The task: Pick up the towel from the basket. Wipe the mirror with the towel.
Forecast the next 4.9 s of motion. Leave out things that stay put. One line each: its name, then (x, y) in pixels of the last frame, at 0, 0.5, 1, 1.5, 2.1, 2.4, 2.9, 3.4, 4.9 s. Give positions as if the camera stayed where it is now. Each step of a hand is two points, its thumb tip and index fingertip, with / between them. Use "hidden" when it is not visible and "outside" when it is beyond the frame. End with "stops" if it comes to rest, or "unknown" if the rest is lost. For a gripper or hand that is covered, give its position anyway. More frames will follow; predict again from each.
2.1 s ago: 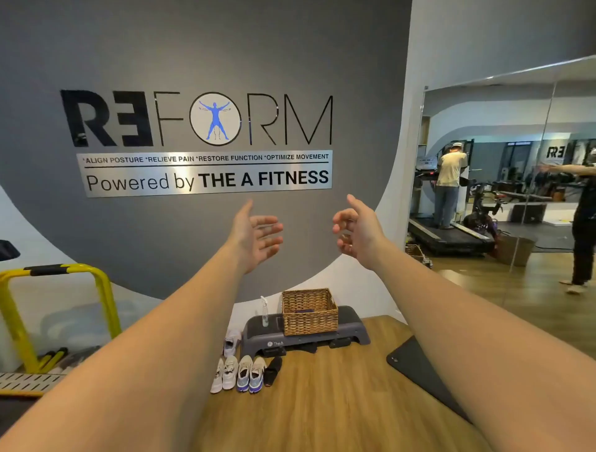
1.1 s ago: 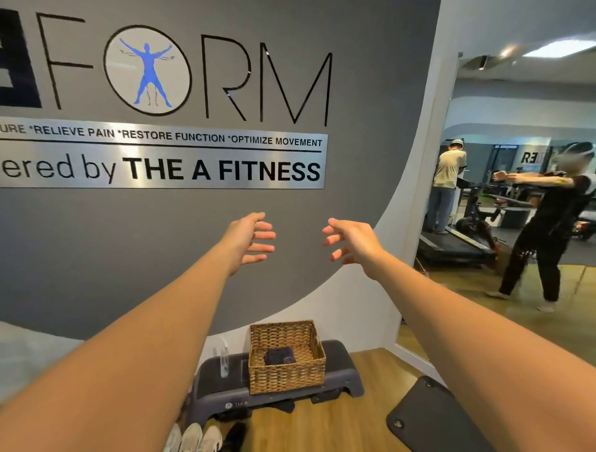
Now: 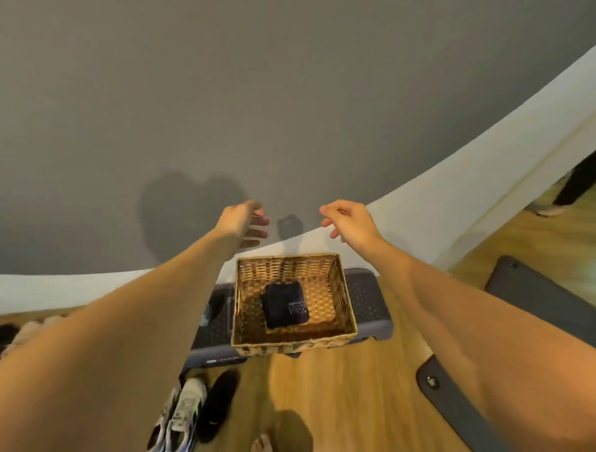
dark folded towel with white logo: (285, 304) (285, 304) (285, 302) (287, 302) (283, 199) (308, 88) outside hidden outside
left hand: (260, 210)/(265, 221) (270, 281)/(270, 285) (278, 307)/(266, 302) (274, 304)/(270, 299) (260, 200)/(260, 194) (275, 83)/(277, 75) outside unknown
right hand: (323, 210)/(320, 217) (298, 280)/(300, 278) (289, 306)/(298, 293) (295, 297)/(297, 288) (300, 190)/(300, 176) (338, 75)/(340, 53) outside unknown

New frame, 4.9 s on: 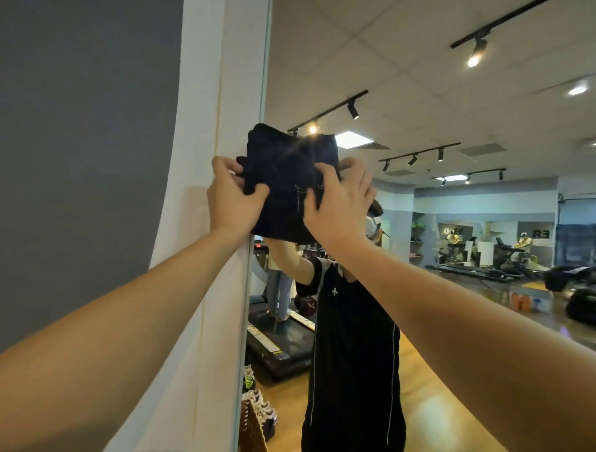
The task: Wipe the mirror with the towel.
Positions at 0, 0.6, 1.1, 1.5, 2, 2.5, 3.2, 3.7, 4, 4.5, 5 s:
dark folded towel with white logo: (287, 184) (290, 189) (291, 131) (296, 72) (304, 18) (314, 16) (420, 6) outside outside outside outside
left hand: (259, 185)/(244, 172) (283, 204)/(274, 165) (284, 134)/(277, 97) (288, 69)/(280, 34) (293, 9)/outside (305, 10)/outside outside outside outside outside outside
right hand: (311, 195)/(319, 171) (294, 203)/(307, 163) (295, 129)/(311, 94) (300, 65)/(315, 27) (307, 3)/outside (323, 3)/outside outside outside outside outside outside

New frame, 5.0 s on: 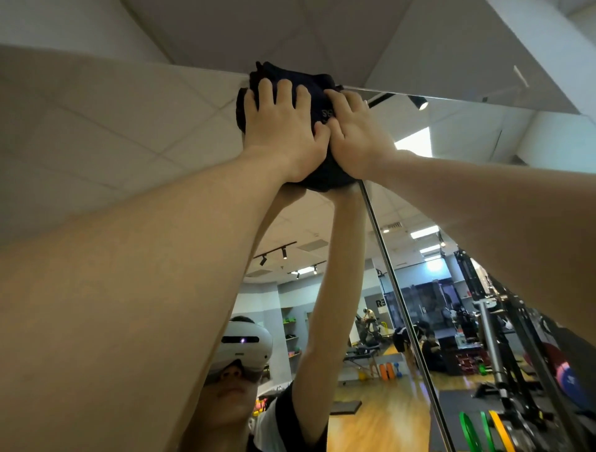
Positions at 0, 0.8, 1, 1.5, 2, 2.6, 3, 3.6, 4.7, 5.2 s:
dark folded towel with white logo: (312, 126) (296, 138) (274, 135) (174, 124) outside outside outside outside (31, 171) (213, 168)
left hand: (314, 124)/(293, 92) (292, 134)/(275, 98) (269, 131)/(253, 94) (152, 117)/(142, 76) outside outside outside outside (19, 179)/(3, 121) (213, 175)/(185, 127)
right hand: (327, 119)/(328, 94) (307, 129)/(317, 104) (285, 127)/(298, 100) (175, 111)/(197, 81) outside/(19, 49) outside outside outside (55, 166)/(86, 110) (228, 165)/(244, 121)

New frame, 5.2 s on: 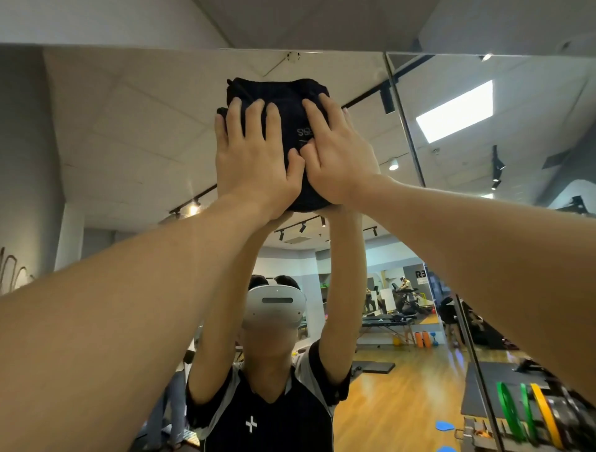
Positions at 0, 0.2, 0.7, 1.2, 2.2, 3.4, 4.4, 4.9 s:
dark folded towel with white logo: (287, 143) (329, 139) (387, 145) (399, 186) (326, 190) (59, 180) outside outside
left hand: (290, 149)/(265, 108) (336, 146)/(309, 108) (394, 154)/(368, 115) (408, 199)/(380, 155) (330, 206)/(305, 158) (46, 199)/(31, 149) outside outside
right hand: (300, 140)/(310, 99) (345, 138)/(351, 98) (405, 145)/(406, 107) (421, 192)/(423, 152) (343, 197)/(354, 151) (60, 184)/(86, 129) outside outside

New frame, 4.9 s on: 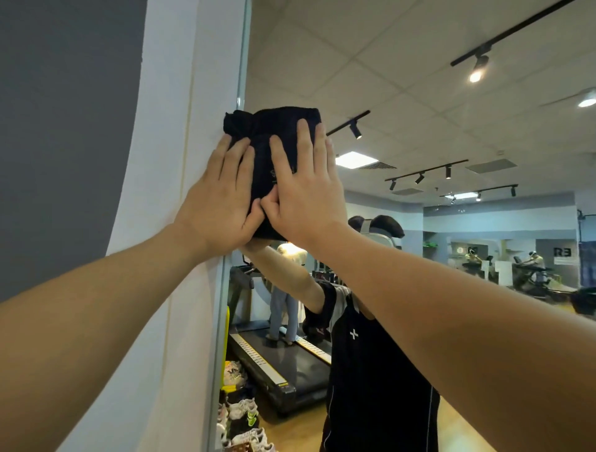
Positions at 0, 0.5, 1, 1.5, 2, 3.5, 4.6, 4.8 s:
dark folded towel with white logo: (271, 171) (286, 180) (390, 186) (536, 190) outside outside (477, 261) (401, 256)
left hand: (260, 193)/(244, 149) (285, 203)/(269, 156) (398, 215)/(377, 161) (553, 223)/(515, 162) outside outside (455, 302)/(438, 234) (387, 293)/(368, 231)
right hand: (267, 190)/(281, 139) (292, 193)/(304, 147) (407, 201)/(416, 149) (547, 209)/(564, 148) outside outside (474, 292)/(497, 223) (396, 285)/(419, 219)

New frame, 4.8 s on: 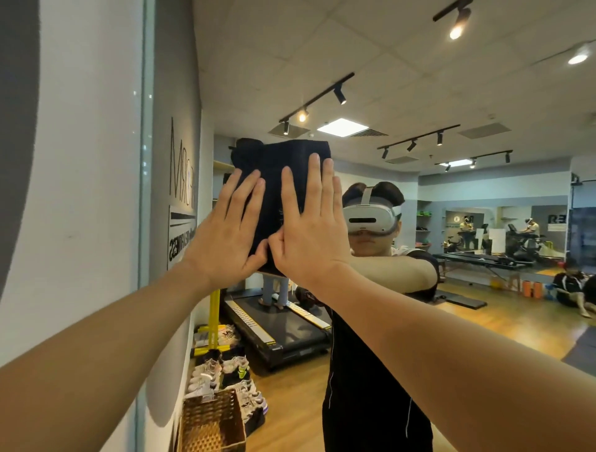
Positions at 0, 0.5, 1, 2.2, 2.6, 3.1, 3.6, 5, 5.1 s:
dark folded towel with white logo: (277, 202) (173, 206) (168, 222) (363, 284) (371, 200) (314, 286) (521, 298) (592, 337) (568, 342)
left hand: (267, 234)/(253, 181) (168, 231)/(154, 186) (163, 248)/(149, 206) (370, 317)/(354, 255) (357, 216)/(346, 165) (325, 305)/(297, 261) (555, 325)/(512, 264) outside/(592, 320) (585, 402)/(568, 324)
right hand: (271, 227)/(288, 168) (167, 226)/(177, 172) (162, 247)/(174, 194) (378, 301)/(396, 249) (368, 212)/(393, 161) (335, 294)/(338, 253) (566, 303)/(566, 258) outside outside

